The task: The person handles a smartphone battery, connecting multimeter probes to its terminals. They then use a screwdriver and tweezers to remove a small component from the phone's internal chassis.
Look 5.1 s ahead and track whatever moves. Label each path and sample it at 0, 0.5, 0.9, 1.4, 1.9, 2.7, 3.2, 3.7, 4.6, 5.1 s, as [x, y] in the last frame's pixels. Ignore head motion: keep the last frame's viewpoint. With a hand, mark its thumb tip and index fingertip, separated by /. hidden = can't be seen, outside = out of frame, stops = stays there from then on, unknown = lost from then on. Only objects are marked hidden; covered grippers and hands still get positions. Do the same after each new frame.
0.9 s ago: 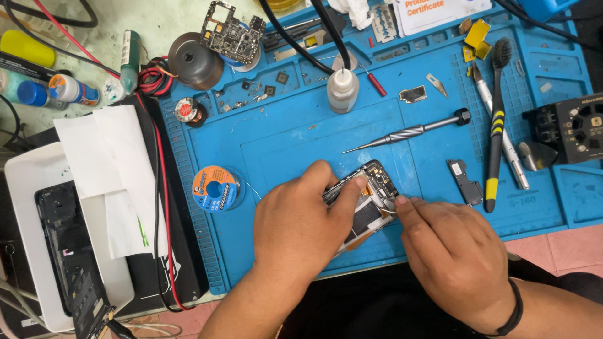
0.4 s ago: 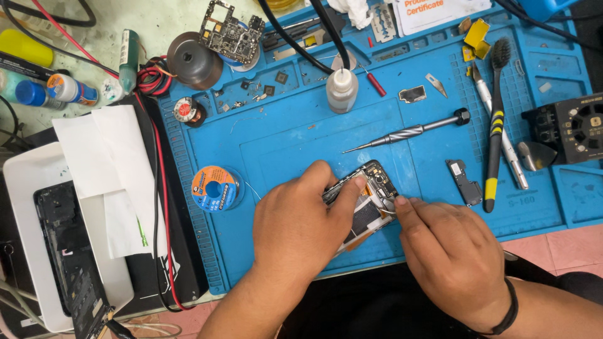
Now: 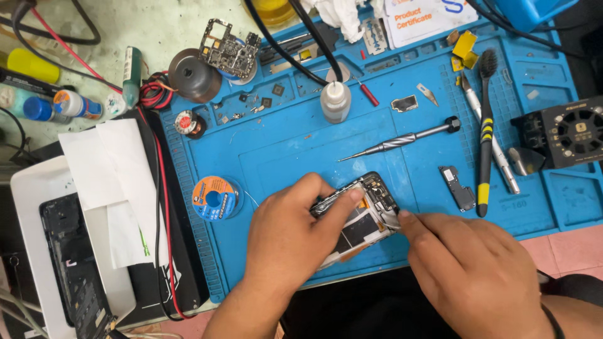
opened smartphone chassis: [349, 224] [334, 240] [323, 199] [324, 193] [326, 193] [329, 197] [329, 201] stops
curved metal tweezers: [399, 229] [434, 285] [424, 227] [397, 193] [398, 193] [379, 190] [372, 185] [374, 191] [372, 197] [371, 195]
small phone circuit board: [379, 192] [360, 227] [353, 168] [348, 158] [352, 158] [355, 159] [354, 163] [357, 165] stops
left hand: [356, 193]/[328, 210] [328, 220]/[314, 202] [321, 176]/[309, 180] [321, 171]/[307, 177] [325, 173]/[312, 178] [333, 173]/[319, 180] [337, 171]/[317, 183] [340, 172]/[321, 182] [341, 172]/[319, 187] [339, 171]/[318, 186]
right hand: [417, 246]/[405, 220] [430, 291]/[422, 262] [414, 237]/[411, 205] [389, 204]/[390, 182] [389, 199]/[392, 182] [391, 191]/[384, 177] [390, 207]/[379, 180] [392, 212]/[381, 183] [385, 201]/[381, 188] [385, 202]/[378, 187]

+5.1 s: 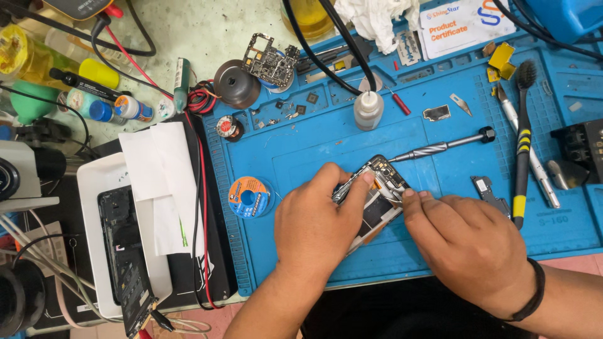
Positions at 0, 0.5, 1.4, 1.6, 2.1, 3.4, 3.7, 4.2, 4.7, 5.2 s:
opened smartphone chassis: [361, 208] [362, 208] [365, 213] [365, 212] [362, 211] [346, 212] [339, 211] [328, 208] stops
curved metal tweezers: [401, 202] [402, 203] [480, 137] [481, 125] [509, 148] stops
small phone circuit board: [388, 174] [387, 175] [395, 176] [395, 175] [392, 171] [474, 178] [470, 186] [421, 222] [417, 241] [412, 241]
left hand: [369, 177]/[347, 192] [368, 176]/[345, 195] [374, 180]/[353, 191] [375, 182]/[356, 192] [377, 179]/[357, 188] [347, 199]/[339, 178] [336, 191]/[332, 175] [399, 259]/[399, 204] [404, 266]/[401, 234] [404, 269]/[398, 241]
right hand: [415, 210]/[409, 195] [414, 209]/[408, 193] [481, 147]/[491, 122] [465, 148]/[480, 118] [410, 191]/[409, 171] [513, 183]/[506, 173] [510, 195]/[504, 181] [460, 227]/[450, 215] [457, 255]/[449, 233] [433, 254]/[441, 239]

